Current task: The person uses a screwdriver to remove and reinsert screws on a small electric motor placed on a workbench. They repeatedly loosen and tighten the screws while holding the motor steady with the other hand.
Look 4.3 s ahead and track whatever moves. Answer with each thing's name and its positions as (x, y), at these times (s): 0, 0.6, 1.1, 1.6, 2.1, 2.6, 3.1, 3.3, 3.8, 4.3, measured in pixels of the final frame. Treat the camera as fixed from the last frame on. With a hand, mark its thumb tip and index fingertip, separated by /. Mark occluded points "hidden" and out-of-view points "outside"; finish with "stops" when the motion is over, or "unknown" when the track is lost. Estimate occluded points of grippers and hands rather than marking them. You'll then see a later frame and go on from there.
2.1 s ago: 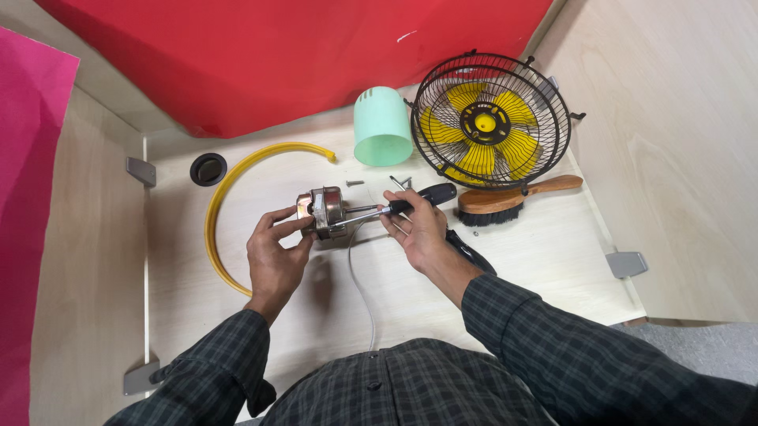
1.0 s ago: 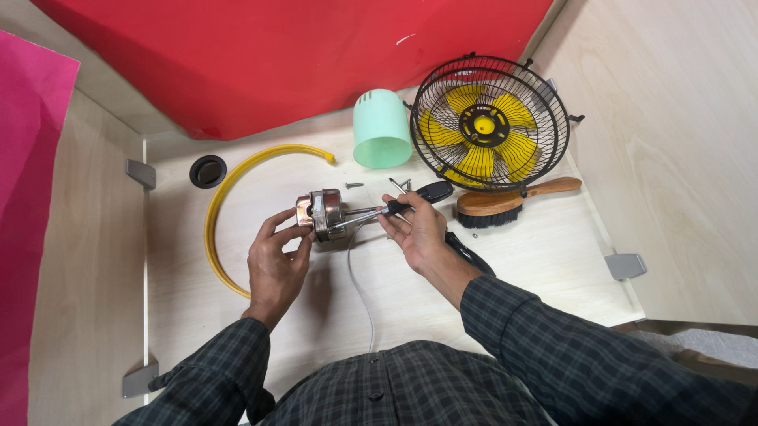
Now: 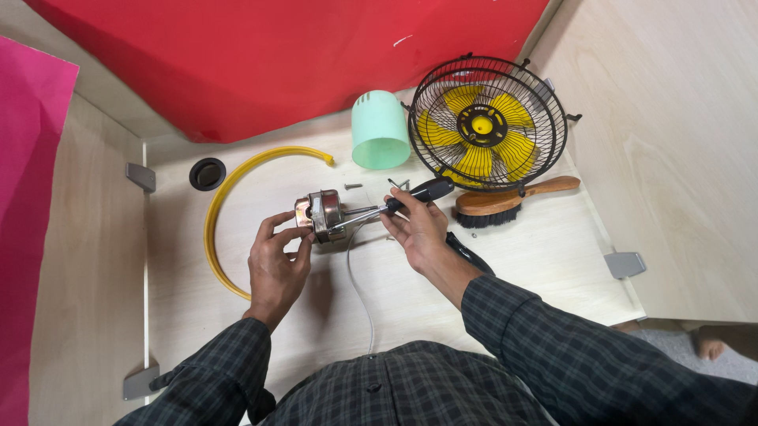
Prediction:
black-handled screwdriver: (394, 205) (397, 213) (350, 204) (374, 203) (394, 202) (394, 205) stops
right hand: (393, 193)/(399, 197) (390, 183)/(397, 186) (329, 230)/(343, 219) (348, 200)/(353, 205) (413, 174)/(407, 189) (416, 175)/(408, 193) (413, 181)/(407, 194) (393, 192)/(401, 201) (397, 198)/(406, 198) (399, 200)/(415, 194)

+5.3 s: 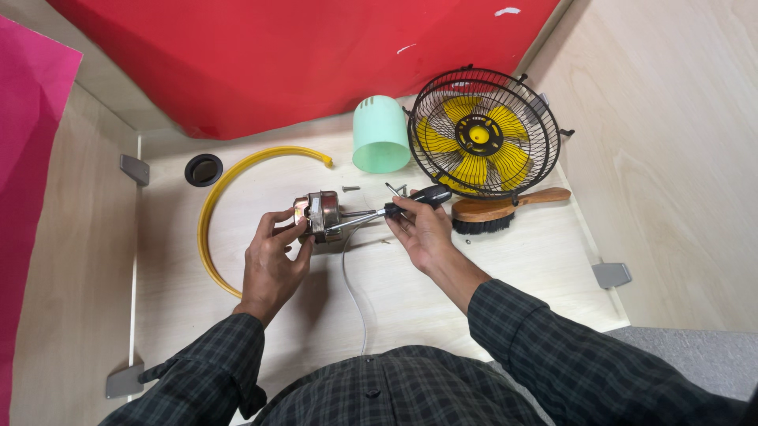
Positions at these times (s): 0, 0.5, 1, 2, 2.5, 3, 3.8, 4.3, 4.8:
black-handled screwdriver: (392, 209) (394, 213) (394, 211) (394, 211) (395, 212) (399, 207) (348, 219) stops
right hand: (396, 201)/(410, 195) (401, 202)/(416, 198) (398, 197)/(412, 198) (402, 196)/(409, 198) (402, 196)/(414, 198) (413, 190)/(421, 191) (333, 236)/(346, 228) (326, 236)/(339, 222) (330, 231)/(342, 219)

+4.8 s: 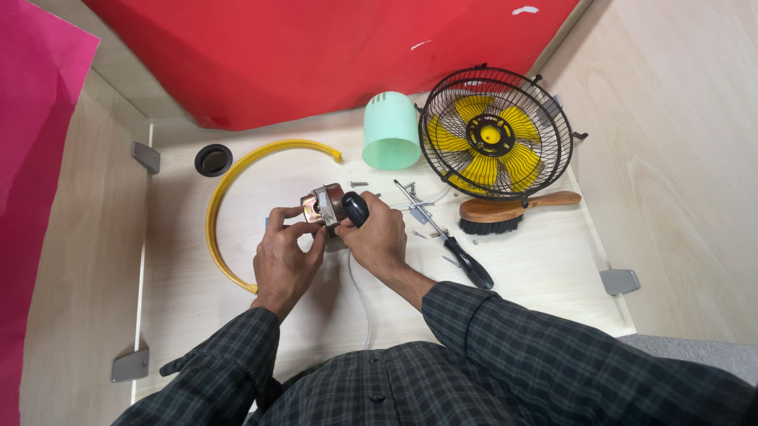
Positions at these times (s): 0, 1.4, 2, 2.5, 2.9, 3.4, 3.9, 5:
black-handled screwdriver: (359, 214) (362, 216) (362, 216) (361, 217) (372, 220) (402, 208) stops
right hand: (338, 228)/(350, 216) (338, 231)/(347, 217) (339, 231)/(347, 218) (339, 231)/(349, 219) (340, 228)/(351, 219) (424, 168)/(412, 193) (432, 176)/(422, 196) (432, 179)/(421, 198)

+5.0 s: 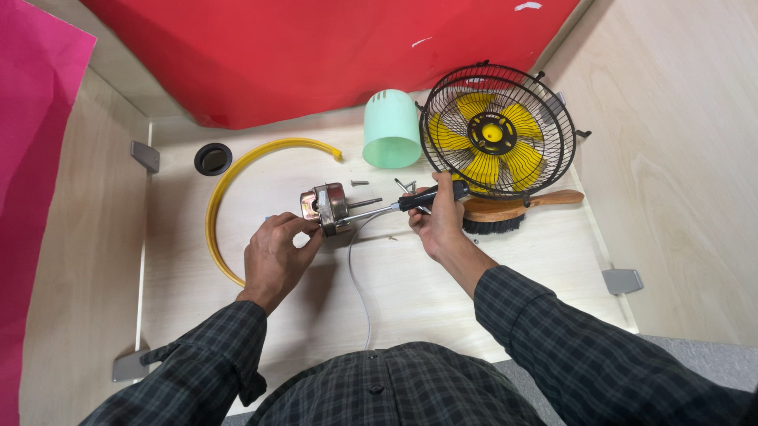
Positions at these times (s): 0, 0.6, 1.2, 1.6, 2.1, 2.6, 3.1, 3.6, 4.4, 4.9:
left hand: (319, 236)/(315, 232) (319, 237)/(315, 233) (318, 236)/(315, 231) (313, 235)/(312, 227) (313, 235)/(313, 227) (316, 234)/(315, 226) (318, 235)/(312, 219) (315, 230)/(315, 221) stops
right hand: (435, 174)/(423, 193) (433, 174)/(420, 193) (410, 185)/(410, 189) (405, 186)/(416, 193) (405, 188)/(423, 191) (409, 189)/(426, 190) (417, 188)/(422, 187) (421, 184)/(423, 188) (415, 188)/(419, 189) (408, 192)/(424, 189)

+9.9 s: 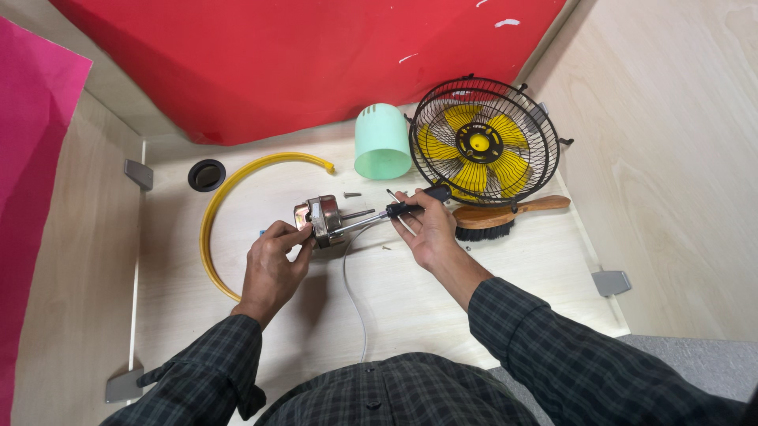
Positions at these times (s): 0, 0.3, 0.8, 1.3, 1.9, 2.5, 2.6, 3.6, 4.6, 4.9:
black-handled screwdriver: (393, 209) (392, 209) (394, 210) (394, 211) (391, 207) (393, 210) (394, 209) (394, 212) (346, 216) (346, 214)
right hand: (409, 199)/(416, 192) (406, 199)/(415, 197) (396, 194)/(416, 193) (397, 194)/(414, 195) (395, 196)/(409, 197) (398, 198)/(413, 193) (400, 194)/(413, 193) (405, 202)/(411, 194) (323, 237)/(329, 214) (324, 237)/(329, 212)

